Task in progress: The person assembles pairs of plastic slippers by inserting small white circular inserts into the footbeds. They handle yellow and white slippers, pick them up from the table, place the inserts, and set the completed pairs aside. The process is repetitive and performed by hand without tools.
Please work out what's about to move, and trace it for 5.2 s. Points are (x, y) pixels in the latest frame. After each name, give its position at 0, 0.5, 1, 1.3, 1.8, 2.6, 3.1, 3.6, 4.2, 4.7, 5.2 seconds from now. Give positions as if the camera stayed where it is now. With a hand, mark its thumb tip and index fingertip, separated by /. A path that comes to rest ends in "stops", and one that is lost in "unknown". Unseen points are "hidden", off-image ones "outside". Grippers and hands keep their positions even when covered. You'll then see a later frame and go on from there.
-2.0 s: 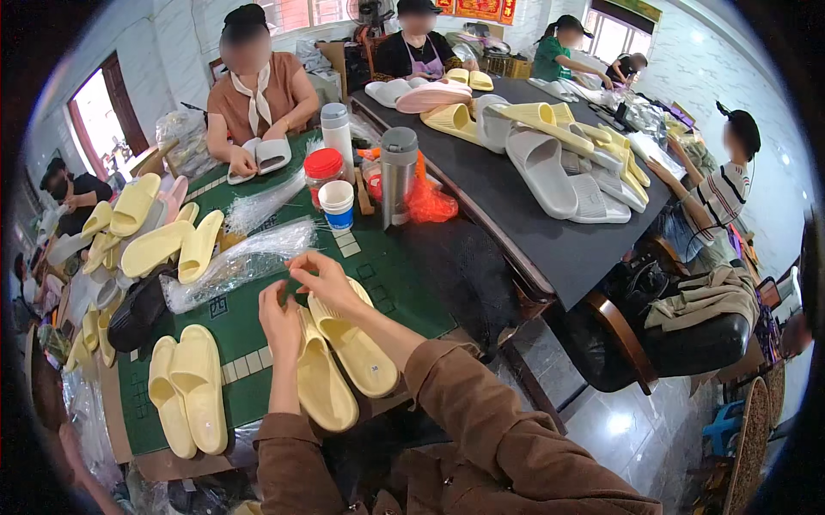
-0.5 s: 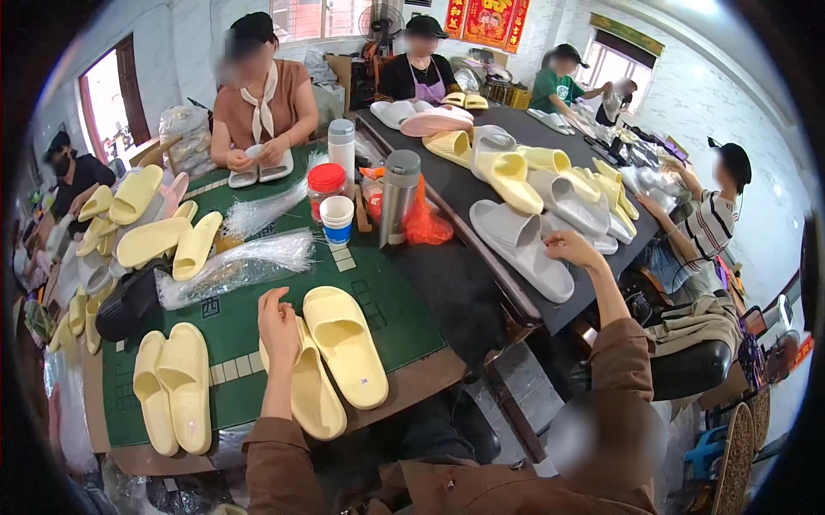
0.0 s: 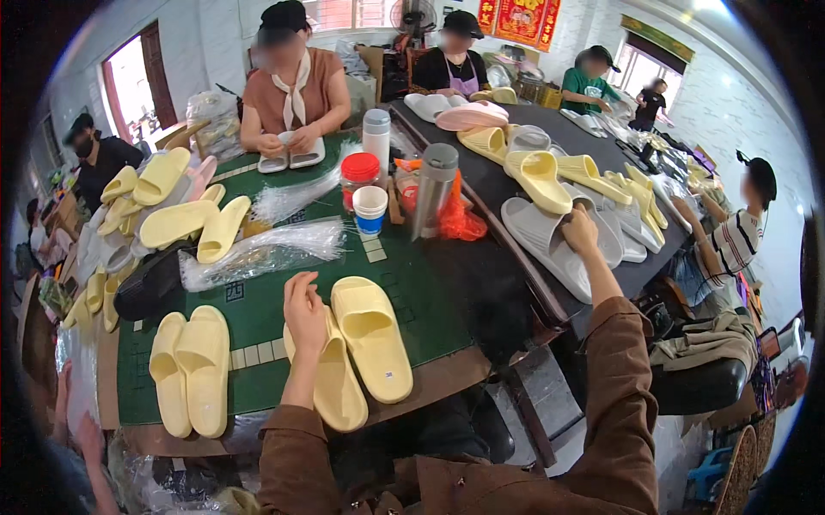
yellow slipper: (335, 379) (325, 351) (256, 384) (191, 380) (186, 388) stops
yellow slipper: (371, 337) (382, 331) (310, 369) (238, 364) (223, 374) stops
light gray slipper: (541, 245) (598, 295) (491, 321) (329, 360) (303, 365) (296, 356) (295, 355) (301, 365) stops
light gray slipper: (596, 225) (612, 266) (496, 293) (372, 318) (365, 326) stops
clear plastic tie: hidden hidden hidden hidden hidden (341, 248) (336, 243) (322, 318) (353, 343) (357, 350) (368, 333)
left hand: (313, 294)/(317, 275) (384, 365)/(364, 336) (290, 388)/(282, 362) (222, 384)/(218, 362) (328, 368)/(319, 341) (356, 347)/(356, 325) (356, 343)/(356, 321) (294, 290)/(303, 281) (359, 369)/(375, 359) (353, 369)/(362, 356) (339, 400)/(323, 375)
right hand: (566, 222)/(567, 210) (621, 263)/(614, 253) (508, 300)/(498, 282) (349, 329)/(349, 307) (379, 333)/(362, 329) (343, 240)/(338, 243) (339, 238)/(336, 242) (345, 329)/(330, 334) (358, 314)/(342, 323) (367, 331)/(353, 335) (385, 329)/(379, 329)

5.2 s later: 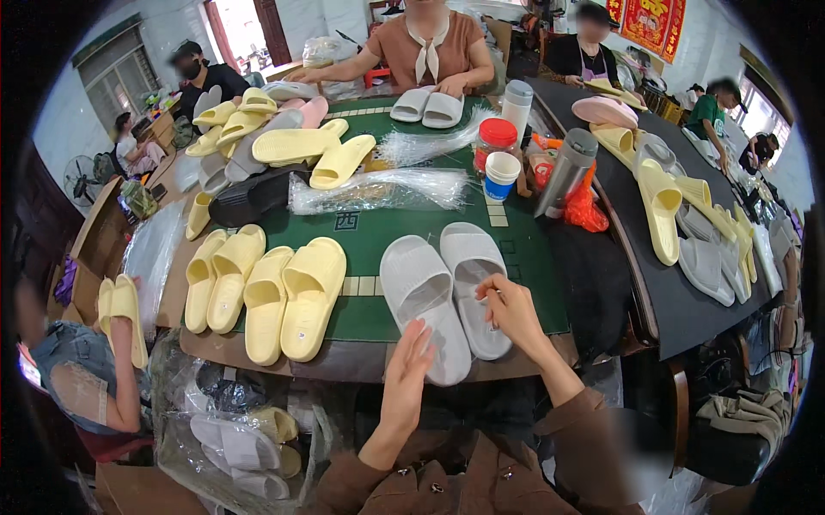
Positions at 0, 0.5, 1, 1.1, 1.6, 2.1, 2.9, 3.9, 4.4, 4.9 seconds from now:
light gray slipper: (476, 286) (478, 286) (478, 307) (475, 308) (474, 308) (475, 308) (474, 306) (473, 304) (484, 318) (484, 318)
clear plastic tie: (472, 294) (456, 281) (452, 288) (450, 287) (448, 289) (449, 293) (451, 295) (450, 289) (436, 232) (429, 239)
left hand: (428, 350)/(417, 322) (463, 312)/(428, 278) (463, 304)/(440, 293) (458, 302)/(435, 293) (461, 308)/(437, 296) (467, 317)/(436, 291) (464, 309)/(438, 293) (463, 306)/(438, 299) (460, 308)/(440, 300) (464, 310)/(444, 304)
right hand: (490, 294)/(483, 292) (462, 275)/(461, 264) (458, 282)/(455, 258) (455, 283)/(452, 256) (456, 285)/(454, 258) (454, 279)/(453, 257) (469, 315)/(468, 294) (481, 308)/(476, 295) (443, 216)/(444, 219) (432, 230)/(428, 239)

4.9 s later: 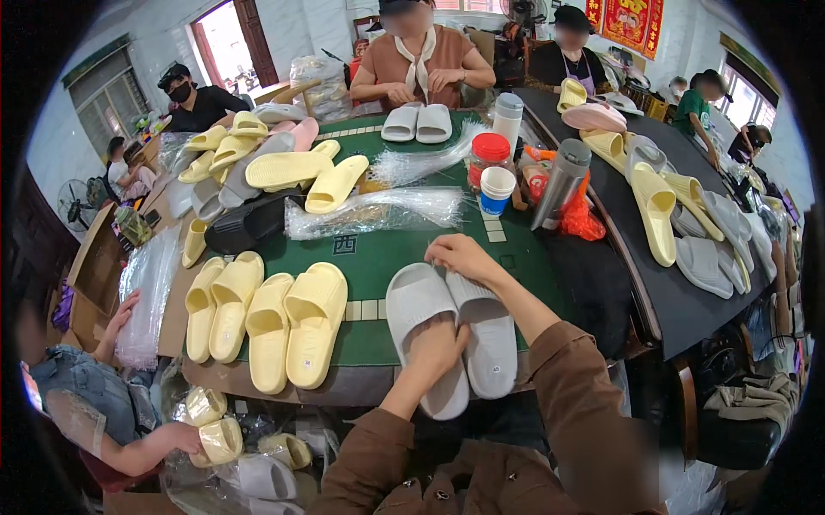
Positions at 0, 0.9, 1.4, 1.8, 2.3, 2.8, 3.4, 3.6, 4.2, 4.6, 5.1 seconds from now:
light gray slipper: (425, 336) (437, 349) stops
yellow slipper: (655, 212) (655, 212) (655, 212) (655, 212) (655, 212) (655, 212) (655, 212) (652, 208) (652, 225) (674, 277) (674, 263)
yellow slipper: (692, 203) (692, 203) (692, 203) (692, 203) (692, 203) (692, 203) (692, 203) (692, 203) (692, 203) (692, 203) (684, 223)
clear plastic tie: (431, 259) (449, 246) (452, 249) (449, 247) (448, 249) (452, 246) hidden hidden hidden hidden hidden
left hand: (469, 327)/(449, 323) (449, 250)/(449, 245) (447, 252)/(450, 253) (447, 254)/(448, 255) (447, 257)/(447, 256) (447, 260)/(446, 242) (439, 263)/(438, 241) (439, 264)/(440, 243) (445, 265)/(449, 251) (445, 265)/(449, 250) (445, 261)/(455, 245)
right hand: (433, 249)/(430, 259) (454, 246)/(450, 246) (461, 241)/(455, 239) (457, 249)/(449, 245) (456, 252)/(450, 248) (464, 244)/(458, 241) (607, 218)/(601, 214) (667, 226)/(668, 220) (668, 217)/(670, 214) (685, 257)/(684, 248) (681, 240)/(683, 231)

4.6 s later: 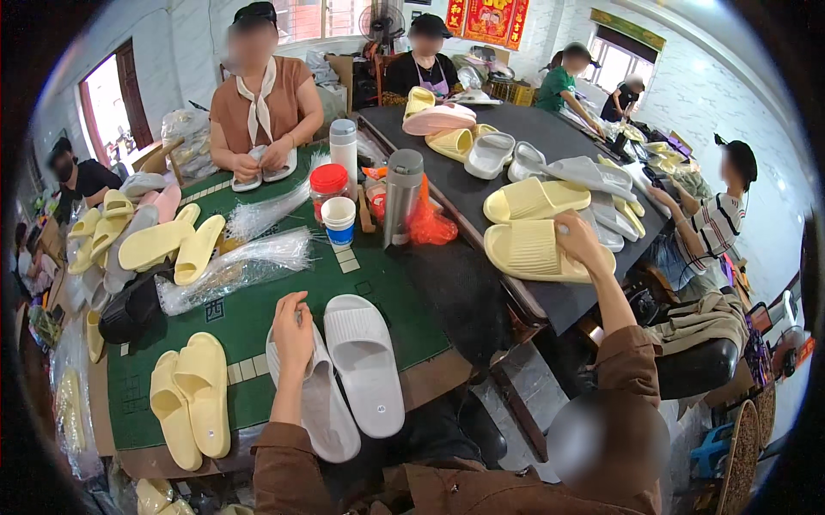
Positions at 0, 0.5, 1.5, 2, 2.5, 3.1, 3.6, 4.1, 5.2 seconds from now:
light gray slipper: (320, 393) (320, 393) (239, 406) (167, 405) stops
light gray slipper: (363, 364) (363, 364) (294, 390) (206, 383) (201, 395) stops
yellow slipper: (544, 251) (543, 237) (438, 325) (298, 355) (281, 364) (292, 374) stops
yellow slipper: (535, 201) (534, 198) (407, 312) (345, 346) (336, 344) (344, 360) stops
clear plastic tie: hidden hidden hidden hidden hidden (271, 222) (300, 314) (296, 332) (362, 450)
left hand: (301, 310)/(301, 296) (288, 311)/(292, 293) (281, 412)/(273, 384) (191, 406)/(180, 390) (308, 341)/(292, 311) (334, 353)/(322, 323) (304, 334)/(288, 309) (219, 301)/(224, 290) (315, 412)/(311, 391)
right hand: (552, 228)/(549, 220) (545, 213)/(547, 204) (456, 301)/(445, 279) (328, 339)/(327, 336) (357, 353)/(352, 330) (316, 193)/(301, 184) (319, 292)/(314, 288) (318, 315)/(308, 322) (352, 360)/(342, 358)

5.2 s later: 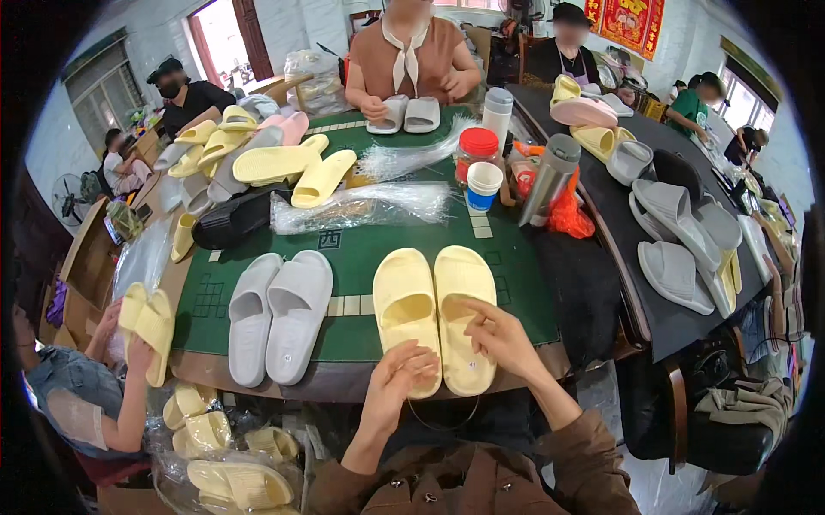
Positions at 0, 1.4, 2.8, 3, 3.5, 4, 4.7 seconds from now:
clear plastic tie: (445, 415) (440, 302) (433, 303) (442, 300) (438, 301) (440, 254) (412, 249)
left hand: (414, 364)/(417, 342) (446, 315)/(426, 298) (439, 317)/(422, 303) (447, 314)/(430, 299) (446, 311)/(430, 311) (453, 307)/(433, 309) (464, 309)/(433, 310)
right hand: (470, 323)/(460, 319) (448, 295)/(446, 276) (440, 308)/(437, 294) (450, 294)/(447, 281) (450, 307)/(450, 303) (446, 249)/(451, 246) (417, 243)/(422, 244)

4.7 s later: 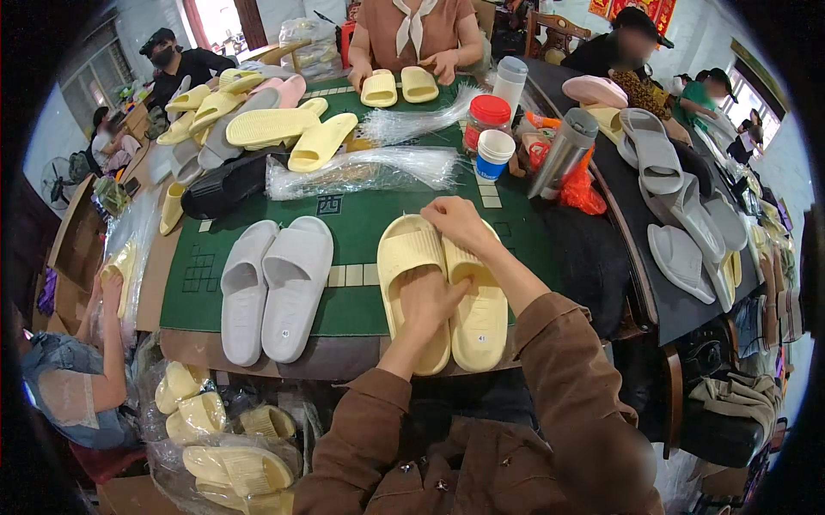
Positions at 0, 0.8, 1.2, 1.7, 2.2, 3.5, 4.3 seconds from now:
clear plastic tie: (418, 216) (433, 210) (434, 205) (434, 200) (433, 207) (428, 213) (437, 198)
left hand: (471, 281)/(437, 281) (428, 257)/(420, 237) (441, 213)/(437, 211) (427, 205)/(428, 207) (430, 211)/(430, 214) (426, 209)/(422, 211) (431, 214)/(427, 200)
right hand: (423, 211)/(427, 212) (444, 198)/(434, 200) (441, 204)/(436, 200) (447, 202)/(443, 196) (441, 211)/(436, 203) (436, 215)/(431, 213) (466, 185)/(459, 188)

